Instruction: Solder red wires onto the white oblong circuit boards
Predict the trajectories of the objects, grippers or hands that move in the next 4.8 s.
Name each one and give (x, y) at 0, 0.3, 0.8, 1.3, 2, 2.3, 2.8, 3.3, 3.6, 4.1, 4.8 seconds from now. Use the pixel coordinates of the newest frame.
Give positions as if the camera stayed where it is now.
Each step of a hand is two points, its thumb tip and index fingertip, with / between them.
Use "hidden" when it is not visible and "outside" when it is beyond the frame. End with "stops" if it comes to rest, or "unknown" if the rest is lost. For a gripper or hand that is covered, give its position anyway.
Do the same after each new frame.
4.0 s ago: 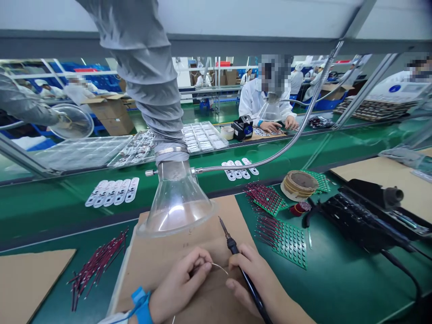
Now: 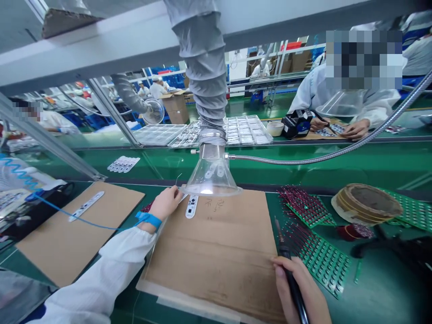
black soldering iron: (290, 277) (288, 270) (286, 270) (283, 266) (282, 272) (252, 243) (254, 242) (256, 241) (252, 244) (269, 249) (289, 257)
thin silver solder wire: (176, 184) (176, 237) hidden hidden (182, 183) hidden hidden hidden hidden (182, 239) (181, 240)
white oblong circuit board: (192, 205) (242, 233) (242, 233) (242, 233) (242, 233) (243, 226) (242, 226) (242, 231) stops
white oblong circuit board: (206, 212) (216, 215) (223, 219) (223, 219) (223, 219) (231, 223) (232, 223) (231, 228) stops
white oblong circuit board: (209, 174) (209, 174) (209, 174) (209, 174) (209, 174) (220, 220) (221, 219) (220, 227) (220, 221) (219, 227) (219, 227)
white oblong circuit board: (220, 173) (220, 173) hidden hidden (189, 191) (209, 227) (211, 217) (209, 227) (210, 217) (209, 227) (209, 227)
left hand: (183, 190)/(181, 195) (202, 194)/(201, 203) unknown
right hand: (278, 268)/(272, 262) (278, 266)/(272, 260) (273, 266)/(268, 260) (275, 269)/(266, 259) (268, 264)/(264, 256) (242, 239)/(240, 229) (244, 236)/(241, 226) (240, 237)/(243, 229) (235, 243)/(238, 238) (259, 235)/(257, 247) (281, 245)/(279, 249)

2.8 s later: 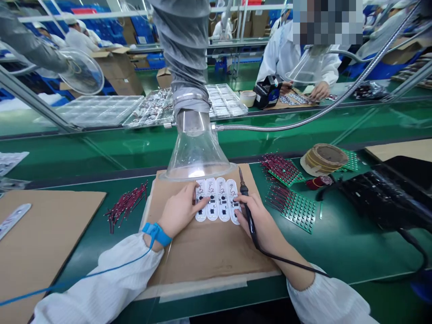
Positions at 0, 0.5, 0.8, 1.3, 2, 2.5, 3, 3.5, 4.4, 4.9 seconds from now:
black soldering iron: (248, 212) (250, 211) (248, 215) (263, 215) (281, 217) (276, 218) (278, 219) (273, 218) (266, 212) (263, 212)
white oblong circuit board: (200, 200) (201, 210) (200, 200) (201, 210) stops
left hand: (206, 198)/(199, 191) (207, 209)/(202, 206) (219, 225)/(211, 231) (204, 198)/(200, 206) (197, 198)/(193, 200) (198, 198)/(194, 201) (197, 197)/(194, 200) (197, 197)/(194, 200) (192, 192)/(188, 198) (195, 194)/(193, 198)
right hand: (237, 209)/(233, 201) (234, 212)/(236, 204) (232, 219)/(233, 214) (253, 205)/(251, 216) (274, 209)/(271, 212) (267, 209)/(266, 211) (270, 210)/(269, 213) (264, 211)/(263, 213) (257, 203)/(257, 209) (252, 206)/(253, 210)

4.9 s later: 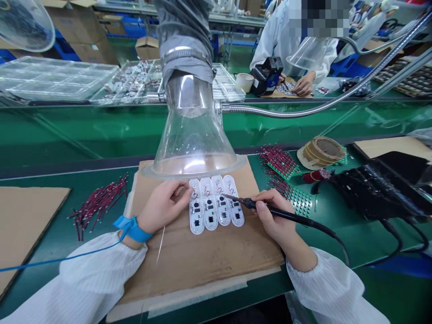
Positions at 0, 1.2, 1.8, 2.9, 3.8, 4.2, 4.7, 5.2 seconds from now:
black soldering iron: (266, 208) (262, 209) (255, 211) (249, 211) (242, 212) (241, 212) (238, 213) (237, 212)
thin silver solder wire: (163, 236) (162, 237) (154, 234) (156, 236) (153, 236) stops
left hand: (190, 189)/(186, 193) (190, 189)/(187, 194) (179, 185)/(176, 191) (181, 187)/(179, 190) (177, 185)/(173, 188) (178, 187)/(176, 191) (176, 187)/(174, 190) (173, 185)/(172, 188)
right hand: (255, 201)/(253, 204) (250, 204)/(249, 206) (244, 206)/(243, 206) (239, 207)/(237, 205) (231, 206)/(229, 206) (229, 208)/(228, 206) (225, 212)/(224, 206) (225, 214)/(224, 208)

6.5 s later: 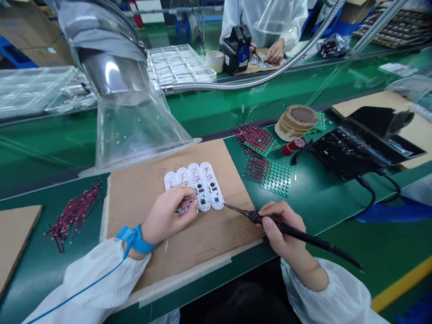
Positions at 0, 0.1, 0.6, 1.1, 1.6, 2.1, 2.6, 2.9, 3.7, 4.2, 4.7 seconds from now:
black soldering iron: (273, 224) (273, 224) (270, 222) (268, 223) (267, 223) (259, 221) (258, 221) (256, 222) (252, 223) (257, 223) (246, 224)
thin silver solder wire: (167, 245) (167, 244) (166, 245) (165, 245) (164, 246) (159, 244) (158, 245) (158, 244) (158, 245) (149, 244) (140, 254)
left hand: (193, 197)/(194, 204) (193, 198)/(194, 204) (194, 198)/(194, 205) (194, 200)/(194, 206) (193, 200)/(194, 206) (186, 197)/(187, 202) (186, 197)/(186, 203) (187, 198)/(186, 204) (185, 200)/(186, 205) (172, 194)/(175, 198) (171, 209)/(171, 212)
right hand: (260, 216)/(261, 216) (258, 216)/(259, 216) (257, 217)/(258, 216) (255, 218)/(256, 216) (253, 219)/(254, 218) (247, 216)/(248, 216) (246, 216)/(247, 215) (242, 217)/(243, 216) (239, 220)/(240, 217) (245, 220)/(245, 215) (234, 218)/(234, 216)

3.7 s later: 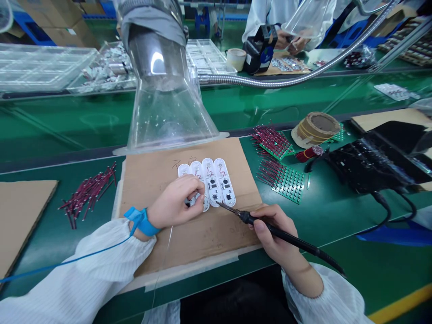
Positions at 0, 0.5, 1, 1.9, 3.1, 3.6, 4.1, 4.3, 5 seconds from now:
black soldering iron: (265, 226) (270, 226) (258, 225) (253, 228) (247, 230) (244, 228) (239, 229) (240, 229) (235, 230)
thin silver solder wire: (171, 235) (162, 232) (153, 241) (156, 239) (154, 240) (170, 204) stops
left hand: (200, 194)/(200, 200) (187, 187)/(189, 191) (184, 202)/(185, 204) (185, 201)/(184, 206) (183, 204)/(184, 208) (170, 204)/(170, 208) (175, 205)/(172, 208) stops
right hand: (252, 221)/(252, 218) (258, 222)/(258, 217) (246, 218)/(246, 217) (240, 221)/(240, 220) (232, 226)/(233, 220) (236, 225)/(235, 220) (228, 223)/(227, 222) (231, 223)/(229, 221) (222, 226)/(224, 224)

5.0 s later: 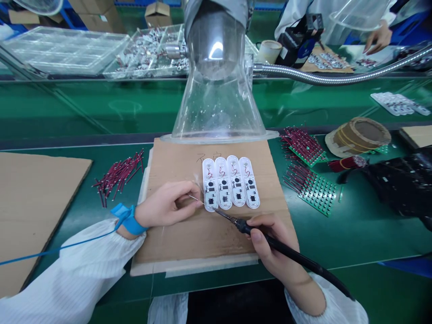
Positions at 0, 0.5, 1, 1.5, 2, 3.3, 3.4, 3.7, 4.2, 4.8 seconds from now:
black soldering iron: (262, 236) (261, 235) (261, 235) (260, 229) (260, 224) (251, 200) (251, 200) (248, 200) (252, 198) (243, 200)
thin silver solder wire: (194, 198) (194, 199) (193, 197) (24, 261) (53, 231) (156, 219) stops
white oblong circuit board: hidden hidden outside outside (62, 166) (204, 185) stops
left hand: (199, 200)/(195, 204) (197, 200)/(194, 205) (195, 198)/(194, 201) outside (77, 176)/(69, 187) (187, 176)/(182, 182) stops

